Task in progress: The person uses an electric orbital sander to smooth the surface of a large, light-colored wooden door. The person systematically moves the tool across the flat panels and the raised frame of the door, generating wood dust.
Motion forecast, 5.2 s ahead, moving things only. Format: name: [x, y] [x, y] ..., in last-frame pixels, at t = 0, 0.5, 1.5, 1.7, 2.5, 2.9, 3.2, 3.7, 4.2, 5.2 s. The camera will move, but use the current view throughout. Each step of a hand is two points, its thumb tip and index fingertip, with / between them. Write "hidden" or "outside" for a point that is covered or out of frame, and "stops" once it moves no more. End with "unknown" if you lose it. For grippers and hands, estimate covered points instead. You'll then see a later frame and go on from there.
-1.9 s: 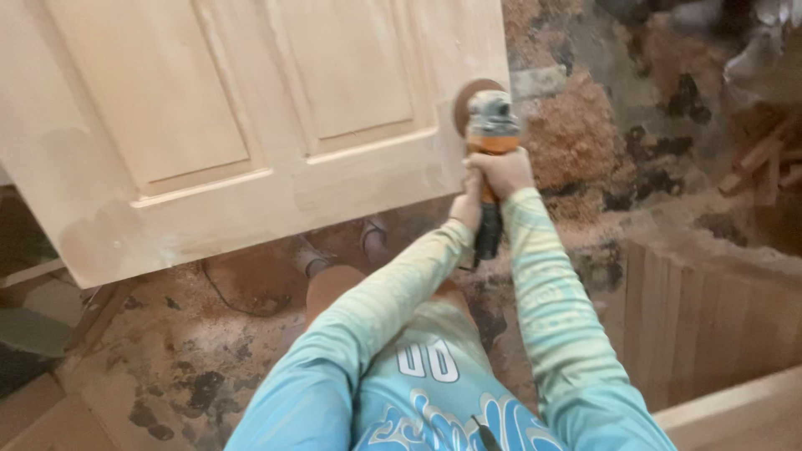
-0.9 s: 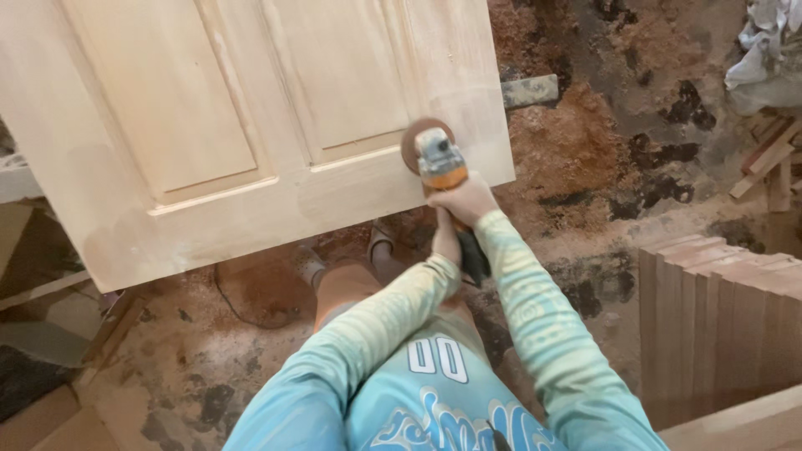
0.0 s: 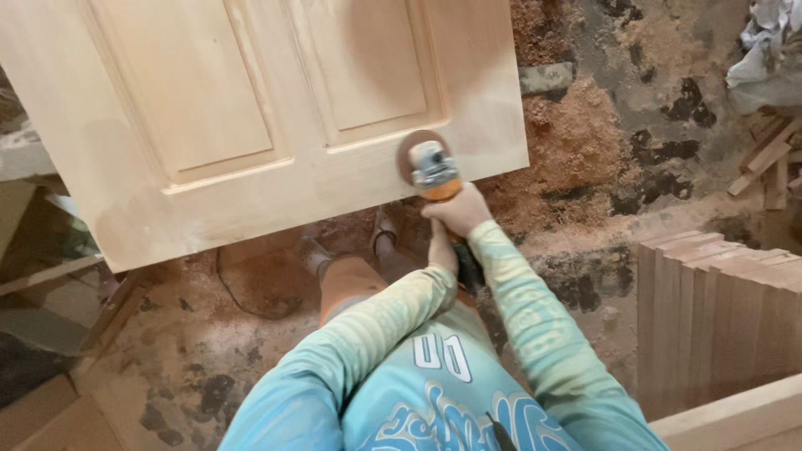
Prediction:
orange and black corded disc sander: [440, 189] [423, 196] [467, 195] [430, 211] [236, 258] [269, 265] [330, 246] [484, 206] [478, 199] [262, 239]
left hand: [433, 222]/[457, 222] [413, 223]/[443, 227] [459, 226]/[467, 228] [421, 233]/[446, 254] [253, 282]/[285, 260] [285, 287]/[318, 267] [339, 274]/[377, 258] [472, 226]/[494, 245] [472, 226]/[480, 234] [285, 262]/[315, 256]
right hand: [428, 212]/[435, 200] [402, 215]/[412, 198] [444, 214]/[448, 210] [403, 230]/[407, 226] [218, 295]/[237, 274] [258, 300]/[277, 279] [323, 278]/[338, 262] [466, 230]/[472, 222] [454, 220]/[457, 214] [215, 282]/[222, 268]

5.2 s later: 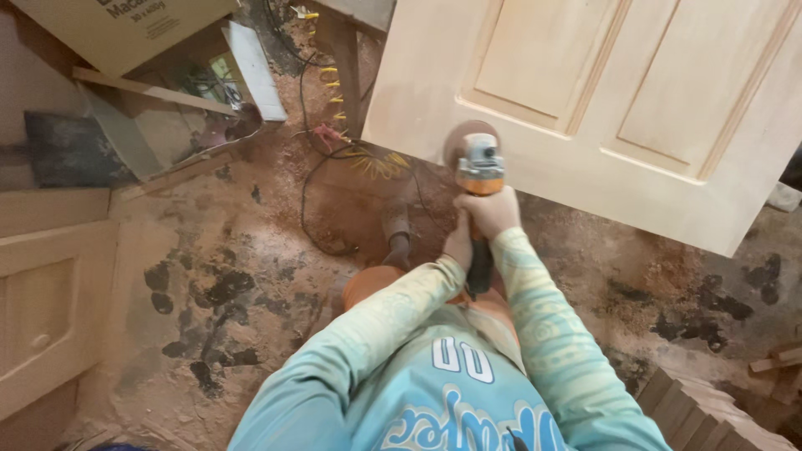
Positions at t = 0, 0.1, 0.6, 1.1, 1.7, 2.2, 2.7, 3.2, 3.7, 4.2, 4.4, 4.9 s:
orange and black corded disc sander: [480, 185] [457, 181] [478, 196] [374, 172] [501, 212] [476, 169] [523, 185] [640, 251] [582, 219] [409, 178] [364, 179] [449, 213]
left hand: [463, 215]/[475, 223] [439, 210]/[458, 221] [459, 223]/[477, 238] [379, 203]/[411, 196] [475, 223]/[489, 230] [466, 196]/[486, 199] [488, 218]/[511, 220] [604, 268]/[598, 280] [550, 233]/[546, 261] [387, 204]/[409, 228] [356, 208]/[389, 226] [417, 228]/[430, 255]
right hand: [458, 200]/[464, 191] [434, 195]/[442, 186] [453, 210]/[460, 201] [365, 192]/[383, 181] [472, 212]/[480, 206] [470, 184]/[479, 176] [525, 198]/[535, 194] [635, 256]/[639, 252] [568, 218]/[571, 217] [380, 181]/[394, 179] [346, 188]/[364, 186] [417, 207]/[426, 202]

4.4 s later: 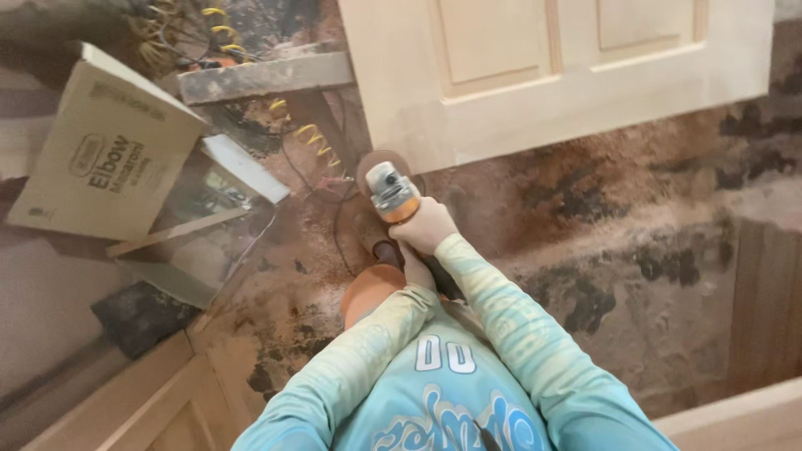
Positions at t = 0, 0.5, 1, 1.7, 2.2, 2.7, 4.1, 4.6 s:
orange and black corded disc sander: [401, 210] [489, 198] [540, 179] [414, 207] [375, 243] [398, 259] [356, 216] [409, 199]
left hand: [405, 237]/[439, 236] [465, 225]/[488, 241] [515, 206]/[538, 225] [400, 238]/[428, 238] [382, 300]/[394, 279] [380, 302]/[362, 276] [339, 247]/[338, 230] [400, 228]/[395, 216]
right hand: [397, 229]/[408, 218] [464, 211]/[468, 202] [528, 193]/[532, 183] [403, 226]/[413, 216] [359, 261]/[365, 247] [408, 237]/[402, 240] [390, 198]/[376, 201] [441, 180]/[430, 183]

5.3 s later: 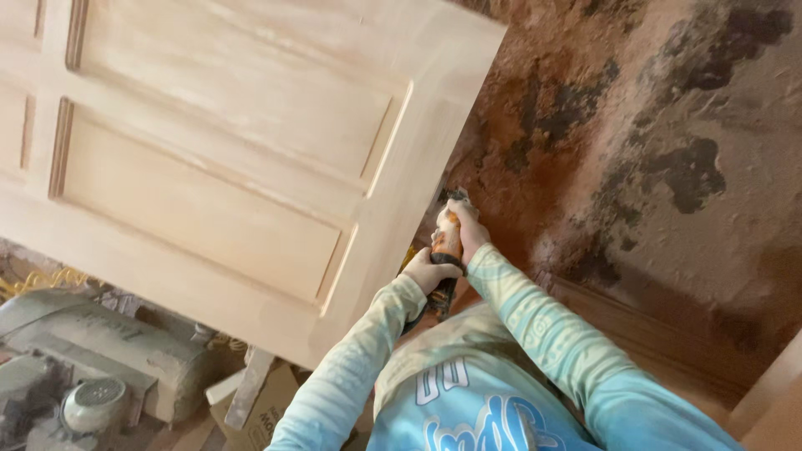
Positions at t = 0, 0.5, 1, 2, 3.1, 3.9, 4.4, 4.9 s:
orange and black corded disc sander: [449, 236] [494, 143] [512, 101] [428, 277] [364, 407] [411, 406] [407, 394] [423, 346]
left hand: [461, 271]/[445, 261] [513, 172]/[498, 168] [531, 133]/[517, 132] [439, 316]/[433, 300] [369, 444]/[371, 428] [436, 447]/[426, 411] [455, 374]/[444, 349] [470, 355]/[455, 333]
right hand: [453, 202]/[448, 212] [500, 104]/[493, 116] [518, 65]/[510, 79] [433, 246]/[432, 248] [368, 376]/[371, 375] [400, 422]/[396, 413] [400, 434]/[392, 409] [414, 385]/[410, 366]

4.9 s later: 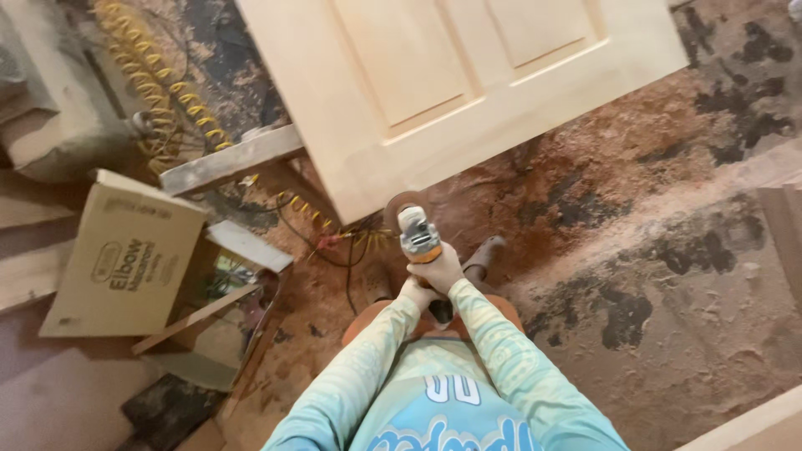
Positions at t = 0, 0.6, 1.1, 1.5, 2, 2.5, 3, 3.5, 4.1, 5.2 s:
orange and black corded disc sander: [424, 251] [612, 152] [774, 90] outside outside outside outside outside outside [532, 2]
left hand: [447, 295]/[442, 271] [607, 202]/[593, 184] [633, 192]/[621, 177] [492, 225]/[483, 225] [662, 242]/[655, 247] [799, 131]/[791, 135] outside outside outside [550, 5]/outside
right hand: [410, 265]/[416, 248] [606, 153]/[608, 145] [768, 77]/[761, 78] outside outside outside outside outside outside outside

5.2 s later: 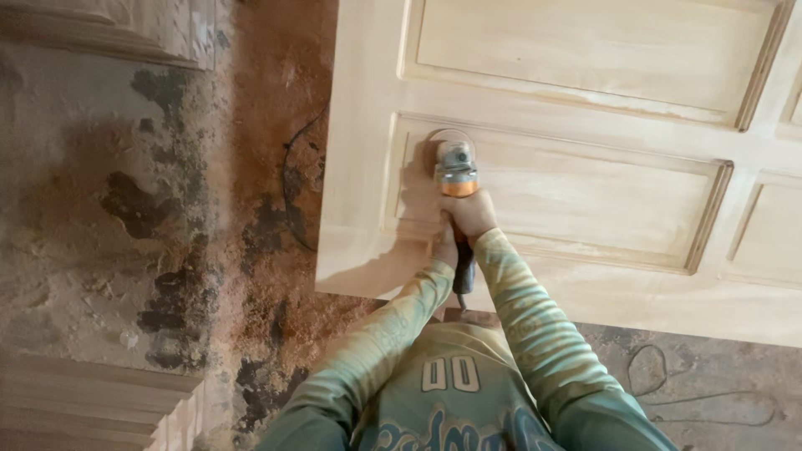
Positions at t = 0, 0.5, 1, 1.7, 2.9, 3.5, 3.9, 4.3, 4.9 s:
orange and black corded disc sander: [459, 189] [428, 185] [506, 203] [533, 209] [664, 223] [595, 236] [488, 218] [441, 207] [500, 246]
left hand: [447, 216]/[463, 235] [427, 214]/[443, 228] [486, 223]/[496, 235] [525, 233]/[539, 264] [633, 243]/[627, 264] [571, 255]/[568, 262] [473, 244]/[487, 258] [430, 235]/[448, 242] [479, 263]/[487, 278]
right hand: [443, 202]/[446, 201] [414, 198]/[422, 199] [488, 208]/[491, 205] [516, 218]/[521, 214] [659, 229]/[660, 219] [584, 244]/[584, 234] [470, 232]/[472, 230] [422, 223]/[427, 224] [476, 257]/[478, 251]

